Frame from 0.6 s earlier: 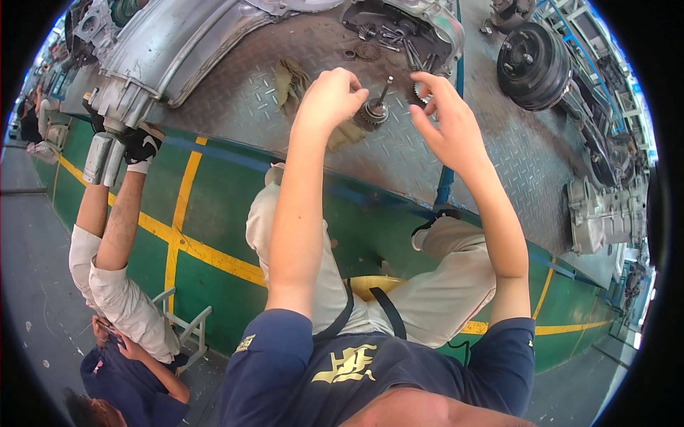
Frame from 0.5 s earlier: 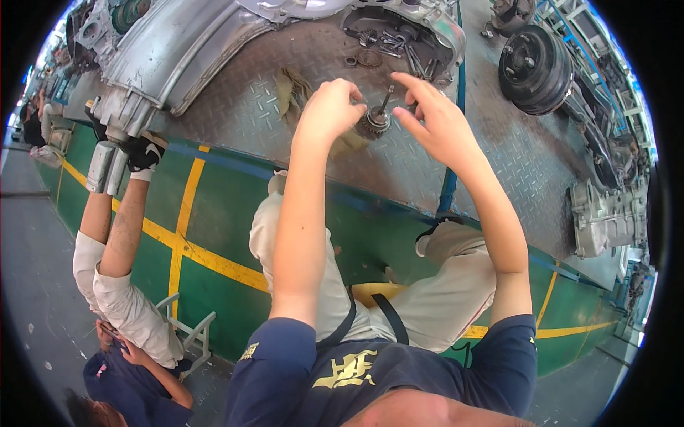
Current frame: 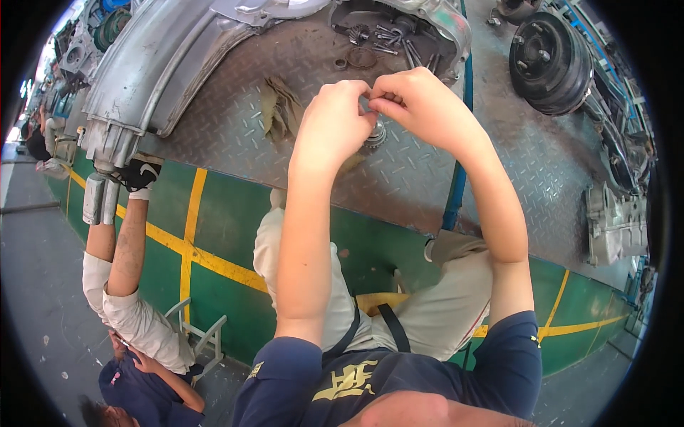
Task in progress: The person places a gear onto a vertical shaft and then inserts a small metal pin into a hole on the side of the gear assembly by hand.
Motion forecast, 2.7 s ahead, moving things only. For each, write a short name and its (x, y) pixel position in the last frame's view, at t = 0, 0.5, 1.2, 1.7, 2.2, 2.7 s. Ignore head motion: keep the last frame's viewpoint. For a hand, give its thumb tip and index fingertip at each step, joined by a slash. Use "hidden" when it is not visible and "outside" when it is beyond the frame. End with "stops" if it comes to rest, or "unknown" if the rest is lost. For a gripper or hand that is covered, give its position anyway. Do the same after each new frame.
left hand: (373, 112)/(369, 99) (379, 110)/(376, 99) (394, 116)/(393, 105) (367, 109)/(362, 99) stops
right hand: (378, 103)/(380, 98) (386, 105)/(384, 101) (406, 109)/(403, 106) (387, 100)/(384, 96) (377, 99)/(372, 95) (367, 100)/(368, 94)

